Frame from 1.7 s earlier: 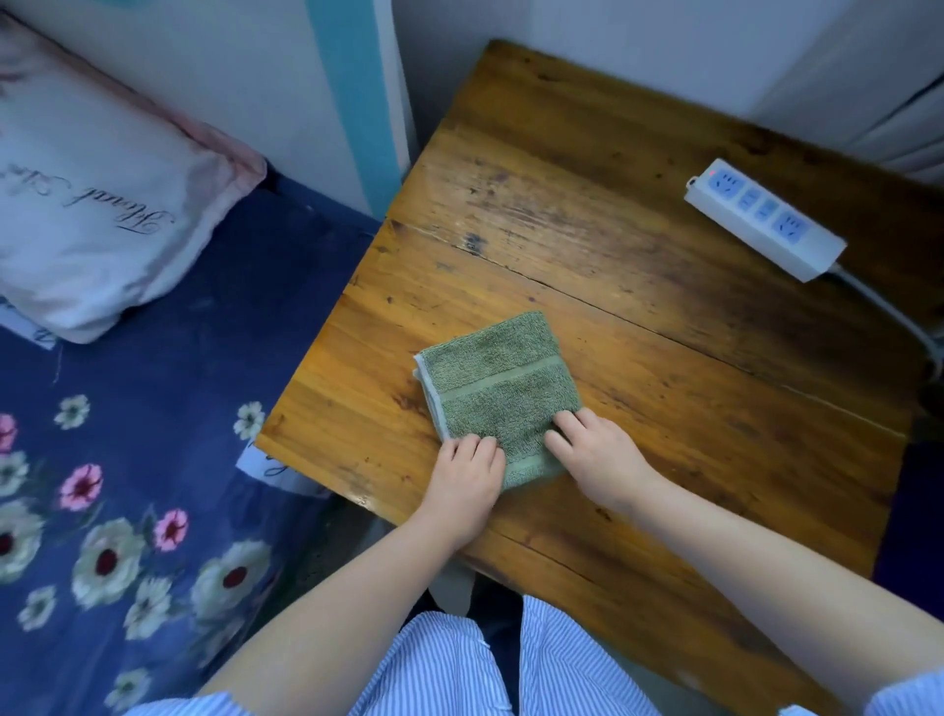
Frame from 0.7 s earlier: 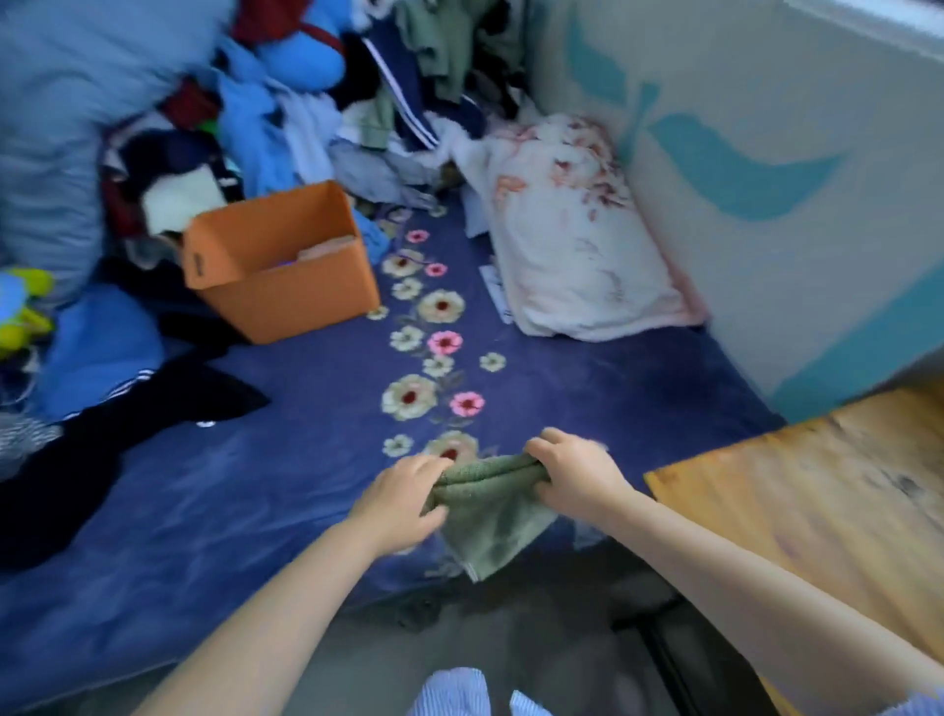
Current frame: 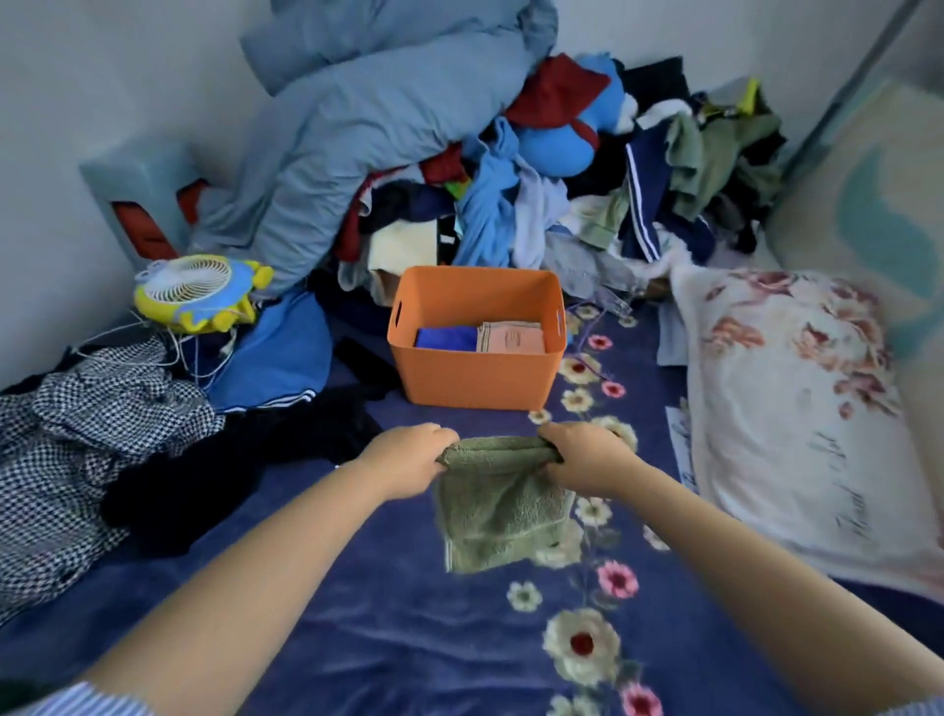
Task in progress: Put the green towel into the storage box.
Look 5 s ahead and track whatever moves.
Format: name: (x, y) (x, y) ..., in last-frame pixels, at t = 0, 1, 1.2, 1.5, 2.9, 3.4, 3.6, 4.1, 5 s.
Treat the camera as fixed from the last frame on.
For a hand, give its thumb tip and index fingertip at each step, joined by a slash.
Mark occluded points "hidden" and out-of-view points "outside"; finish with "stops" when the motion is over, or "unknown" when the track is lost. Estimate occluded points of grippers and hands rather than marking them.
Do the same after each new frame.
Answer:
green towel: (503, 499) (449, 290) (448, 292) (444, 344) (447, 360) (447, 365) (448, 356) stops
left hand: (445, 461)/(455, 440) (416, 272)/(429, 270) (416, 275)/(427, 275) (420, 350)/(426, 353) (427, 353)/(415, 345) (423, 369)/(423, 375) (428, 354)/(419, 357) (427, 354)/(431, 337) (432, 256)/(437, 249)
right hand: (544, 463)/(545, 452) (471, 274)/(472, 269) (468, 290)/(471, 283) (462, 361)/(454, 356) (458, 331)/(476, 319) (457, 339)/(469, 319) (458, 332)/(469, 314) (446, 352)/(448, 337) (465, 264)/(465, 246)

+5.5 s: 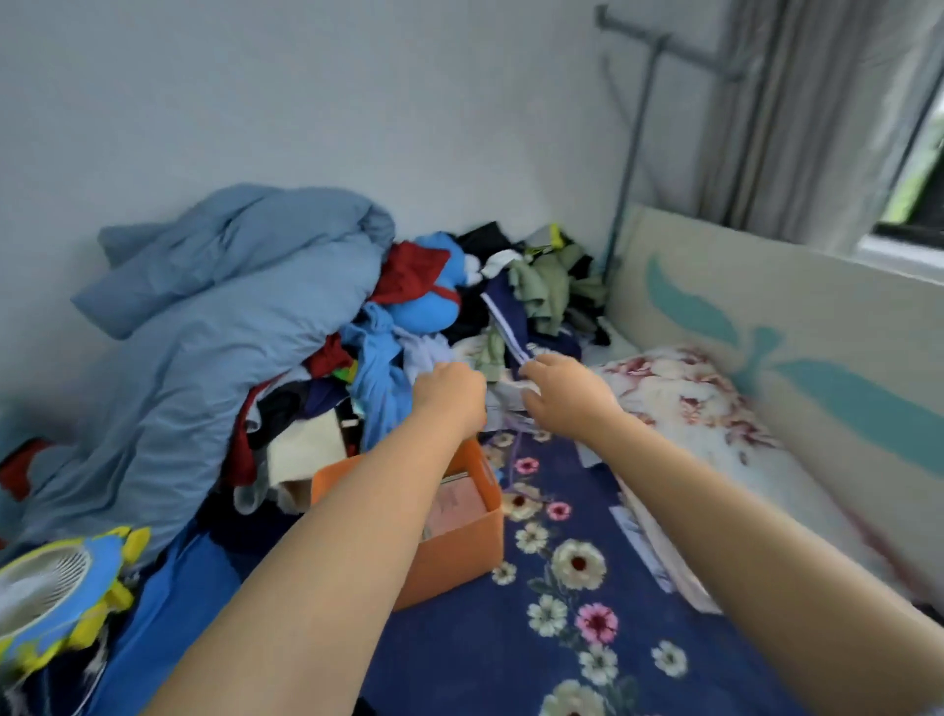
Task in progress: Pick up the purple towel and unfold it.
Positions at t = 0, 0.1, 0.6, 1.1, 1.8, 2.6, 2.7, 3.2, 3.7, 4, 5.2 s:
left hand: (469, 392)/(466, 381) (535, 405)/(530, 387) outside unknown
right hand: (524, 384)/(522, 371) (598, 394)/(595, 378) unknown

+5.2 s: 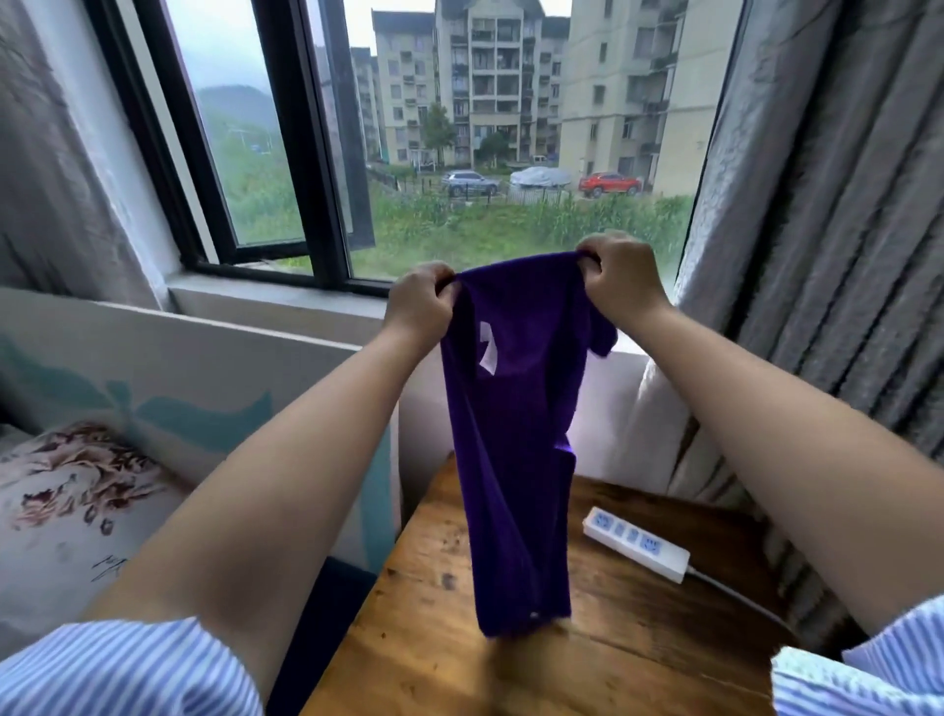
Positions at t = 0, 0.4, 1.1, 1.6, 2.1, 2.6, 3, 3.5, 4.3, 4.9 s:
purple towel: (519, 428) (523, 527) (501, 682) (501, 668) (500, 660) outside (517, 665) (515, 670) (504, 667) (506, 684)
left hand: (455, 281)/(457, 284) (459, 490)/(459, 493) outside outside outside (422, 715)/outside (425, 577)/(426, 589) (422, 671)/(406, 670) outside outside
right hand: (588, 253)/(575, 253) (578, 472)/(568, 469) outside outside outside outside (598, 594)/(600, 591) (599, 681)/(622, 664) outside outside

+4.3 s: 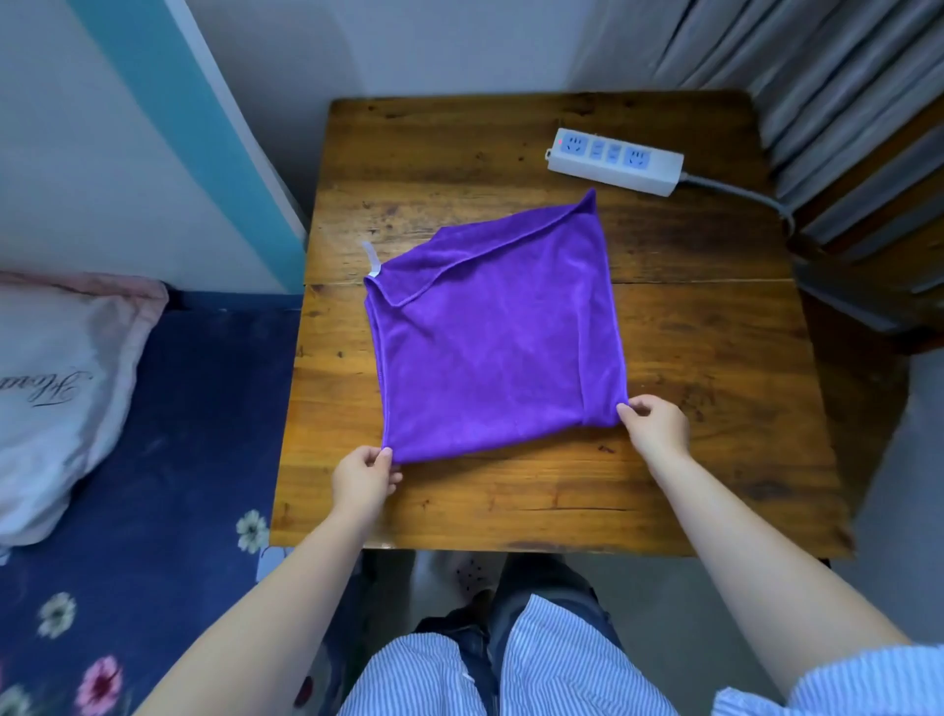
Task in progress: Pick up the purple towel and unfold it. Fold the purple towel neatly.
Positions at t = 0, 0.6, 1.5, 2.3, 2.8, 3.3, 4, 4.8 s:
purple towel: (494, 340) (499, 354) (456, 16) (495, 405) (495, 400) (500, 366) (497, 341) (489, 341)
left hand: (382, 447)/(394, 459) (367, 482)/(363, 454) outside (348, 525)/(348, 502) (370, 376)/(381, 382) (400, 268)/(402, 265) (388, 272)/(392, 264) (377, 275)/(374, 270)
right hand: (624, 403)/(628, 403) (647, 463)/(641, 425) outside (653, 487)/(651, 479) (622, 380)/(618, 384) (583, 253)/(577, 263) (595, 248)/(589, 250) (581, 240)/(575, 240)

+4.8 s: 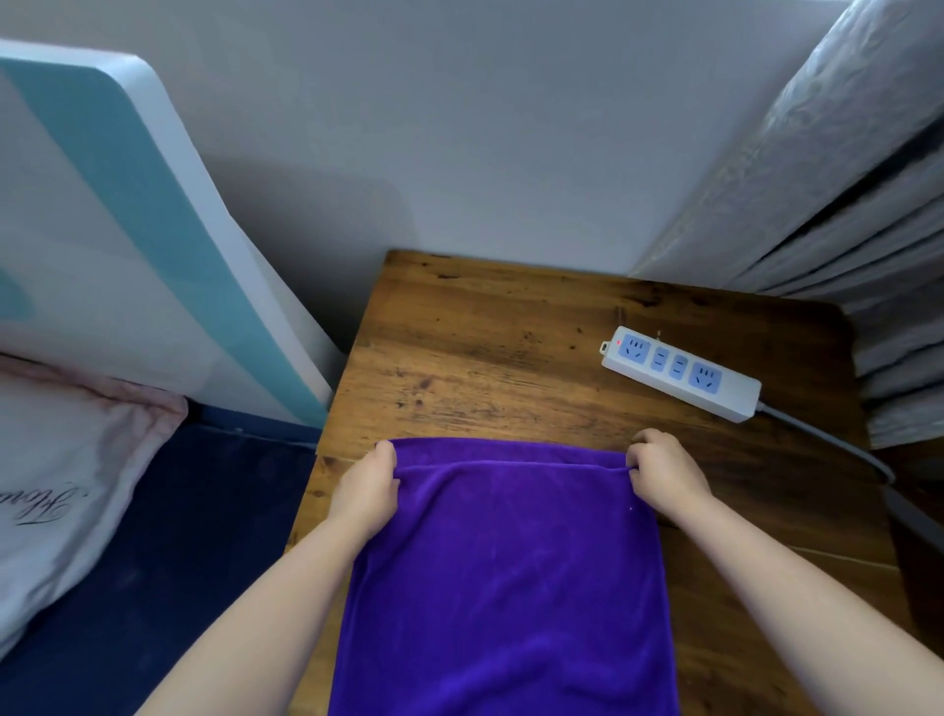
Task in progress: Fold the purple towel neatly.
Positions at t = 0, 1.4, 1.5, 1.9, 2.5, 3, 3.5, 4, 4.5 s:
purple towel: (506, 580) (564, 476) (617, 459) (565, 556) (569, 454) outside (492, 652) (493, 649) (495, 640)
left hand: (393, 471)/(390, 469) (233, 396)/(288, 365) (161, 411)/(233, 375) (134, 384)/(201, 326) (159, 429)/(203, 396) outside (326, 593)/(329, 591) (354, 540)/(348, 544) (435, 646)/(423, 599)
right hand: (633, 466)/(625, 459) outside outside outside outside outside (686, 653)/(666, 636) (659, 579)/(655, 572) (549, 671)/(559, 614)

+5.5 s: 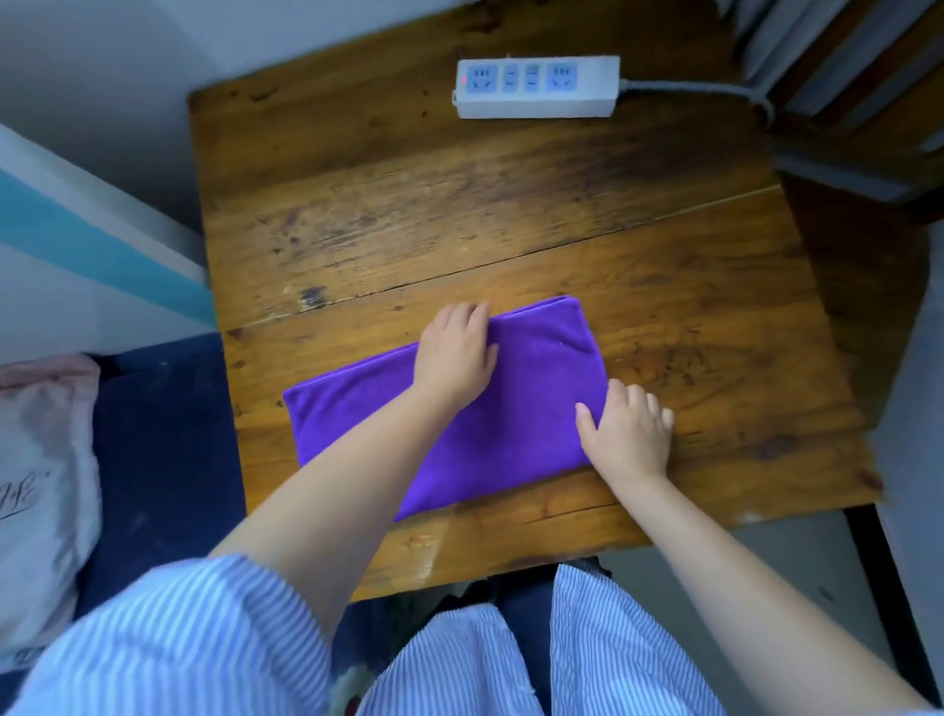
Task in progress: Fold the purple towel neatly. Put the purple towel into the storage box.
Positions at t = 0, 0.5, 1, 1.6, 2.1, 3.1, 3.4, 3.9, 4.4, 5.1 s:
purple towel: (472, 419) (483, 424) (496, 373) (461, 387) (456, 397) (441, 393) (429, 392) (318, 590) outside outside
left hand: (491, 343)/(481, 311) (541, 323)/(548, 314) (527, 221)/(554, 206) (365, 362)/(380, 350) (302, 419)/(312, 381) (487, 514)/(451, 468) (432, 524)/(417, 496) outside outside outside
right hand: (582, 422)/(609, 416) (587, 420)/(602, 418) (644, 294)/(652, 282) (479, 483)/(478, 476) (474, 524)/(462, 520) (562, 423)/(523, 418) (517, 414)/(484, 416) (279, 607)/(226, 636) outside outside

